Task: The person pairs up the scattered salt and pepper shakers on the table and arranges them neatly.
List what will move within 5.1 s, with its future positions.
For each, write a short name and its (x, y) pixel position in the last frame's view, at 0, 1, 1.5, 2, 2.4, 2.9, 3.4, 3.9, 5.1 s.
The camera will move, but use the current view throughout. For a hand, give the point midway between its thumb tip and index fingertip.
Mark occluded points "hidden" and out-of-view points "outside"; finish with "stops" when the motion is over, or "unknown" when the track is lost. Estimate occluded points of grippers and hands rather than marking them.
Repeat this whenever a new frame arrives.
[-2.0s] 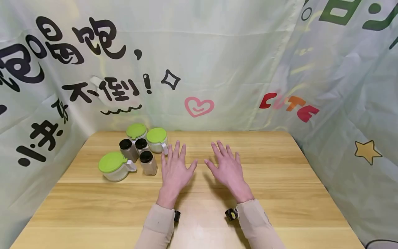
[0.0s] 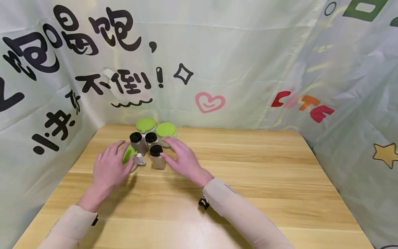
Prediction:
green-lidded seasoning pot: (129, 158) (130, 160) (131, 161) (138, 162) (146, 162) (160, 162) (175, 163) (192, 166) (230, 180)
black-capped glass shaker: (158, 157) (157, 157) (160, 158) (165, 159) (171, 159) (182, 159) (196, 160) (211, 162) (248, 173)
left hand: (133, 150) (133, 154) (135, 157) (144, 160) (153, 161) (167, 162) (184, 165) (200, 167) (239, 182)
right hand: (164, 147) (156, 155) (160, 156) (166, 156) (171, 157) (183, 158) (198, 159) (213, 161) (252, 174)

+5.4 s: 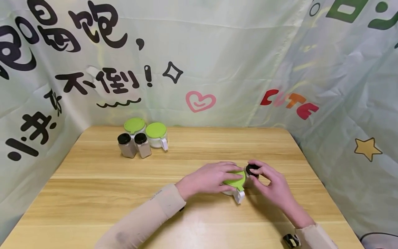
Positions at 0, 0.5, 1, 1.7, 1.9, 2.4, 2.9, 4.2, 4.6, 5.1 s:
green-lidded seasoning pot: (234, 183) (252, 190) (264, 195) (266, 196) (266, 196) (261, 193) stops
black-capped glass shaker: (251, 174) (270, 180) (281, 185) stops
left hand: (243, 185) (261, 194) (273, 201) (276, 202) (276, 201) (259, 184) (232, 168) (153, 140) (143, 128) (147, 120)
right hand: (255, 177) (275, 185) (286, 190) (289, 189) (289, 187) (278, 176) (255, 167) (192, 151) (173, 146) (151, 146)

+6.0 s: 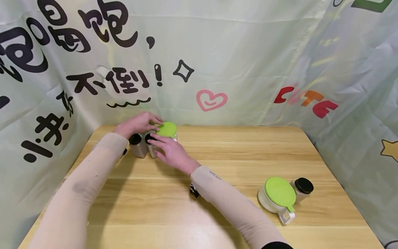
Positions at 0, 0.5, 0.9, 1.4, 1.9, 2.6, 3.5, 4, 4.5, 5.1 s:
green-lidded seasoning pot: (167, 131) (168, 131) (169, 132) (169, 134) (171, 139) (175, 148) (181, 161) (189, 169) (194, 173) (199, 181)
black-capped glass shaker: (152, 146) (154, 150) (158, 154) (171, 156) (185, 157) (195, 159) (205, 165) (210, 170) (215, 174) (221, 180)
left hand: (164, 128) (165, 129) (168, 130) (170, 132) (176, 137) (178, 148) (186, 161) (194, 169) (199, 174) (205, 183)
right hand: (154, 147) (153, 149) (158, 153) (171, 155) (186, 155) (197, 158) (206, 161) (211, 166) (216, 172) (223, 178)

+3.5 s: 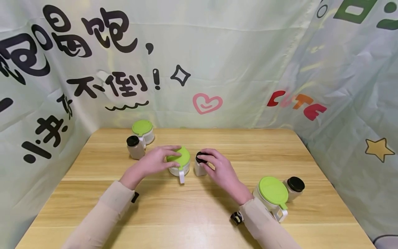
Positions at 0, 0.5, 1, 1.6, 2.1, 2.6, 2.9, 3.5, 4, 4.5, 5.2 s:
green-lidded seasoning pot: (178, 161) (185, 168) (190, 172) (195, 180) (200, 188) (204, 192) (206, 195) stops
black-capped glass shaker: (201, 164) (206, 168) (211, 173) (217, 179) (221, 185) (225, 190) (227, 192) stops
left hand: (183, 161) (190, 168) (195, 173) (201, 182) (205, 190) (209, 196) (211, 199) (207, 192) (188, 161) (162, 136) (144, 125)
right hand: (202, 161) (207, 166) (212, 171) (219, 177) (223, 184) (227, 189) (229, 192) (229, 182) (217, 160) (194, 138) (155, 137)

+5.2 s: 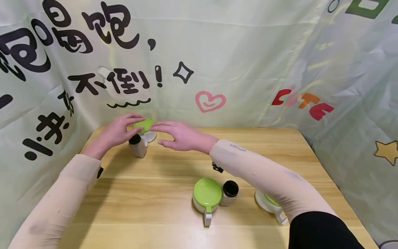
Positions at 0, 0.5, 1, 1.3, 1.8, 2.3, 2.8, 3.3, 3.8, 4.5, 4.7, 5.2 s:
green-lidded seasoning pot: (146, 129) (146, 129) (145, 125) (145, 125) (145, 126) (143, 129) (140, 135) (139, 140) (138, 145) (142, 154) (141, 157) (144, 165)
black-capped glass shaker: (137, 146) (137, 146) (137, 145) (137, 146) (138, 148) (143, 150) (147, 151) (150, 151) (153, 153) (155, 162) (157, 164) (158, 173)
left hand: (145, 123) (142, 121) (144, 125) (144, 126) (144, 127) (141, 129) (138, 133) (137, 139) (137, 143) (141, 152) (141, 155) (142, 162)
right hand: (157, 136) (142, 142) (137, 144) (137, 143) (137, 146) (143, 147) (147, 147) (150, 147) (153, 150) (156, 159) (157, 162) (159, 171)

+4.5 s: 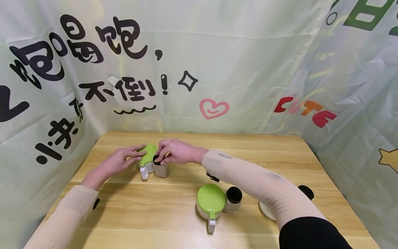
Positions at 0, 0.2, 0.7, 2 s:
green-lidded seasoning pot: (147, 158) (147, 161) (149, 168) (142, 190)
black-capped glass shaker: (160, 166) (161, 169) (163, 177) (161, 196)
left hand: (146, 157) (146, 159) (147, 167) (138, 191)
right hand: (161, 164) (162, 167) (164, 176) (163, 196)

